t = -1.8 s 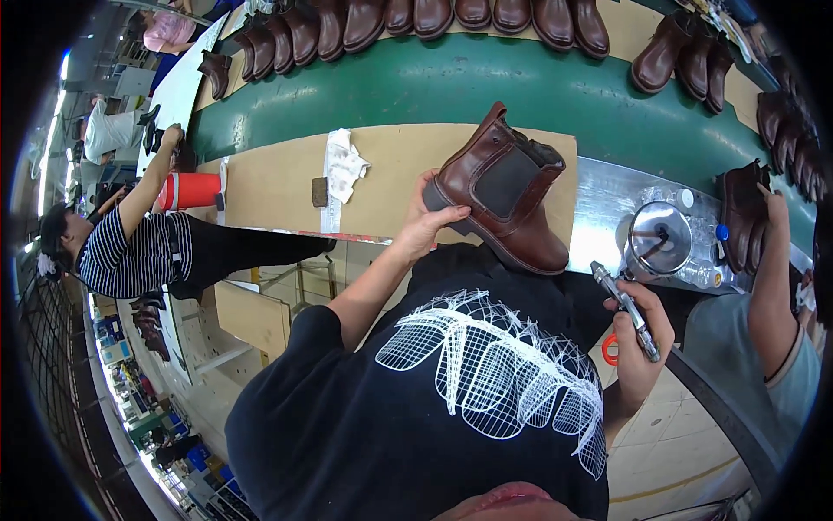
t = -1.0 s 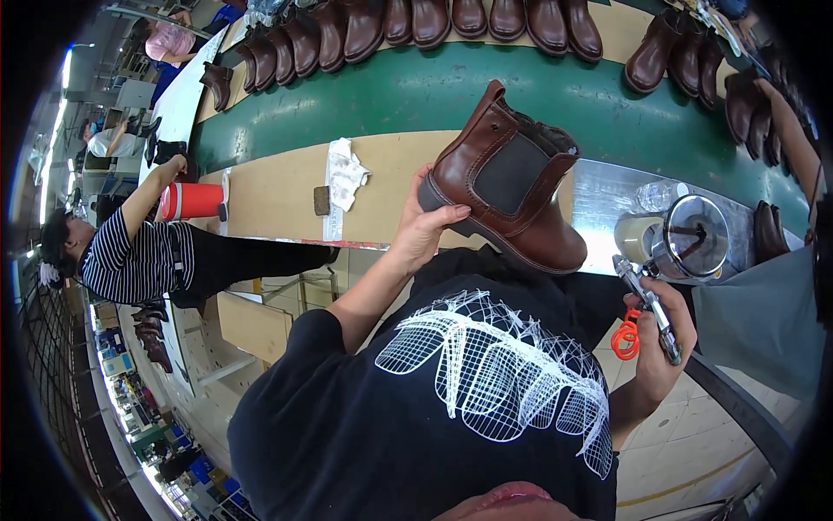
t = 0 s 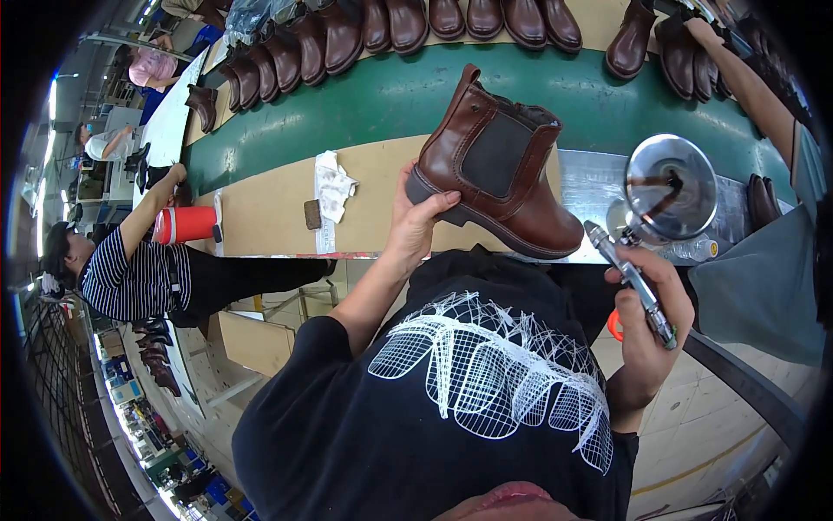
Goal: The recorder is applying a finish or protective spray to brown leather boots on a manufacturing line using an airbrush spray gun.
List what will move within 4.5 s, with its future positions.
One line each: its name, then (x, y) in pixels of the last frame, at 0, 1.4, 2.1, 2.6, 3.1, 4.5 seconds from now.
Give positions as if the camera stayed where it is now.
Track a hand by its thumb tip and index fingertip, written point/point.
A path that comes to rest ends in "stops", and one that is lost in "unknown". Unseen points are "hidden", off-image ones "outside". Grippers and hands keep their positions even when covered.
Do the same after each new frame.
brown leather ankle boot: (495, 169) (496, 182) (506, 196) (510, 193) (524, 196) (529, 202)
metal spray gun with cup: (633, 264) (637, 233) (652, 232) (649, 237) (641, 233) (641, 233)
left hand: (455, 196)/(428, 158) (445, 201)/(430, 169) (448, 208)/(438, 180) (457, 207)/(443, 180) (483, 218)/(456, 180) (503, 233)/(470, 187)
right hand: (614, 291)/(626, 254) (623, 241)/(634, 221) (642, 244)/(658, 237) (641, 262)/(664, 264) (599, 243)/(605, 234) (572, 219)/(580, 214)

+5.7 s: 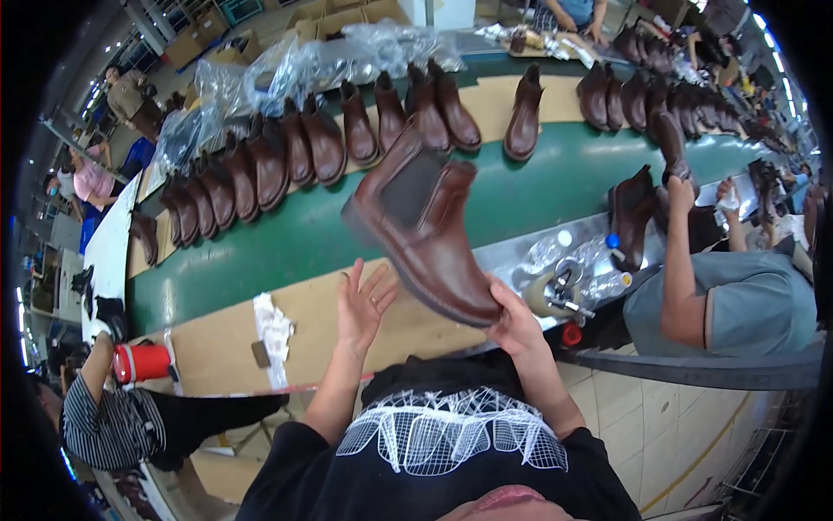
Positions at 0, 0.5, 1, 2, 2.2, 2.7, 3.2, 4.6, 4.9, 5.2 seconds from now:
brown leather ankle boot: (419, 224) (517, 110) (532, 121) (526, 125) stops
metal spray gun with cup: (564, 292) (564, 292) (564, 292) (564, 292) (558, 292) (571, 289) (582, 283) (604, 321) (604, 316) (612, 319)
brown leather ankle boot: (454, 111) (454, 111) (454, 111) (454, 111) (454, 111) (454, 111) (454, 111) (454, 111) (469, 121) (483, 115)
left hand: (354, 275)/(369, 262) (426, 307)/(424, 299) (427, 314)/(427, 306) (410, 304)/(413, 298) (412, 302)/(414, 296) (422, 304)/(421, 297) (422, 300)/(421, 294) (487, 134)/(486, 147) (478, 155)/(478, 168) (486, 144)/(480, 156)
right hand: (498, 281)/(478, 269) (528, 144)/(529, 142) (541, 153)/(550, 155) (573, 344)/(593, 328) (575, 324)/(589, 313) (576, 311)/(582, 301) (583, 307)/(587, 299) (693, 113)/(706, 112) (699, 132)/(719, 129) (693, 161)/(701, 146)

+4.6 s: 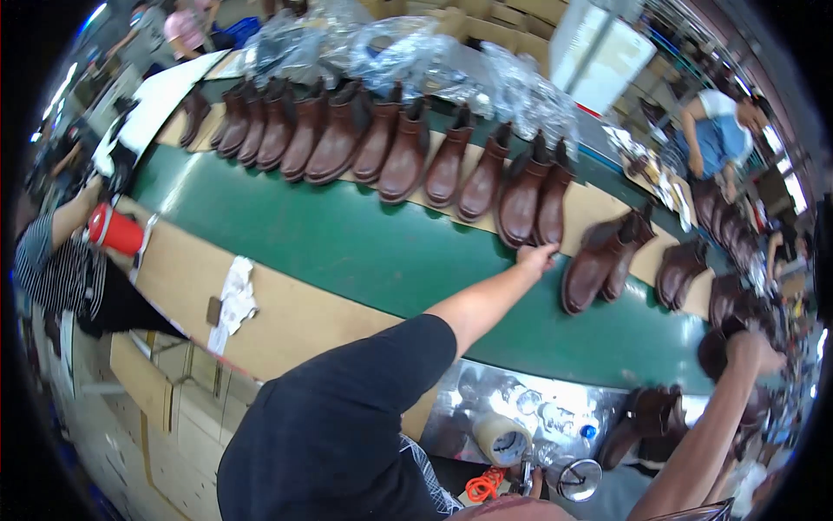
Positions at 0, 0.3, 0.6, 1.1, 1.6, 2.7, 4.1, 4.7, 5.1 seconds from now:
metal spray gun with cup: (536, 474) (539, 458) (544, 459) (548, 480) (528, 513) (542, 493) (498, 503) (488, 503) (494, 488)
brown leather ankle boot: (553, 202) (534, 226) (550, 226) (555, 220) (391, 301) (394, 349) (365, 381) (367, 392) (377, 370)
left hand: (539, 240)/(531, 251) (520, 259)/(511, 269) (534, 252)/(519, 256) (512, 250)/(523, 244) (359, 304)/(428, 308) (381, 407)/(344, 327) (319, 342)/(380, 389) (316, 352)/(369, 390) (324, 357)/(382, 379)
right hand: (734, 344)/(744, 347) (725, 350)/(743, 357) (702, 365)/(717, 356) (595, 475)/(602, 449) outside outside outside outside outside/(481, 512)

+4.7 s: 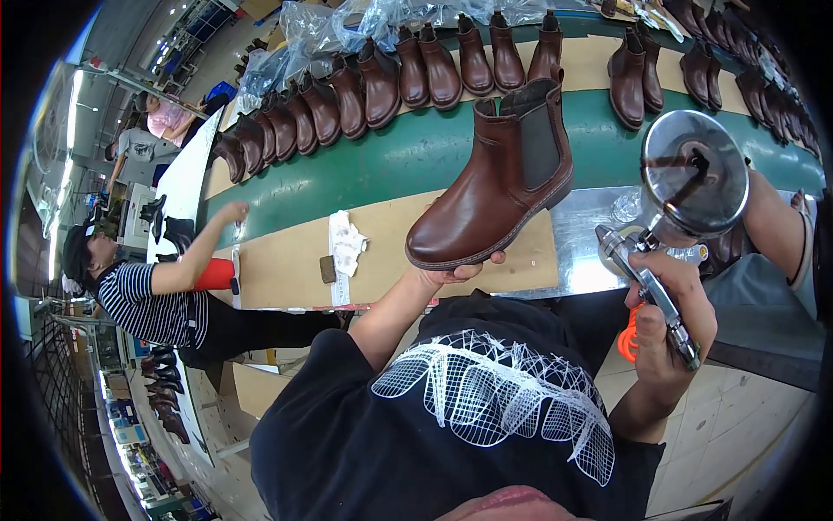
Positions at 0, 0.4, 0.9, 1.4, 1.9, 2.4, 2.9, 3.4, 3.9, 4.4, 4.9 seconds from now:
metal spray gun with cup: (653, 271) (662, 275) (644, 245) (633, 230) (634, 241) (635, 290) (641, 299) (648, 301) (649, 291) (644, 294) (629, 293)
brown leather ankle boot: (497, 182) (500, 188) (583, 67) (588, 73) stops
brown leather ankle boot: (545, 52) (545, 52) (545, 52) (545, 58) (554, 32) (543, 56) (509, 121) (512, 130) (498, 162) (464, 176) (468, 164)
left hand: (443, 196)/(501, 207) (452, 212)/(511, 218) (560, 83)/(579, 97) (529, 84)/(530, 101) (545, 61)/(548, 72) (523, 100)/(551, 101) (519, 192)/(507, 157) (529, 224)/(493, 158) (470, 183)/(505, 179) (422, 185)/(479, 178) (428, 194)/(482, 192)
right hand: (634, 314)/(641, 265) (656, 298)/(651, 269) (647, 260)/(635, 253) (628, 242)/(621, 234) (630, 258)/(621, 241) (630, 310)/(624, 285) (634, 320)/(634, 287) (640, 321)/(638, 288) (653, 318)/(645, 280) (642, 312)/(633, 276) (627, 313)/(622, 284)

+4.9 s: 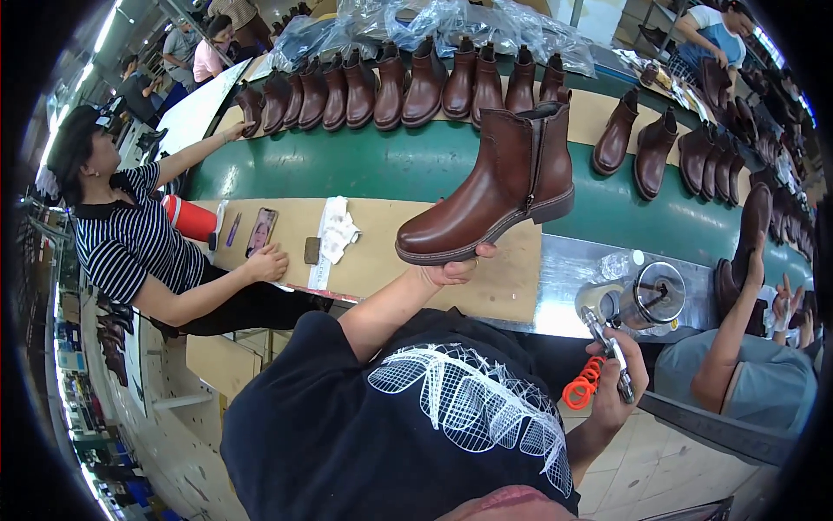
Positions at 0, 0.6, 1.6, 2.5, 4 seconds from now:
metal spray gun with cup: (617, 341) (615, 337) (591, 285) (591, 315) (628, 300)
brown leather ankle boot: (495, 185) (513, 198) (594, 123) stops
brown leather ankle boot: (552, 81) (552, 81) (552, 81) (557, 124) (543, 216)
left hand: (444, 203)/(498, 215) (463, 202)/(519, 215) (546, 131)/(535, 141) (532, 160)/(531, 164) (513, 260)/(504, 250)
right hand: (613, 358)/(611, 332) (607, 352)/(609, 328) (584, 301)/(582, 280) (581, 332)/(582, 308) (600, 307)/(617, 288)

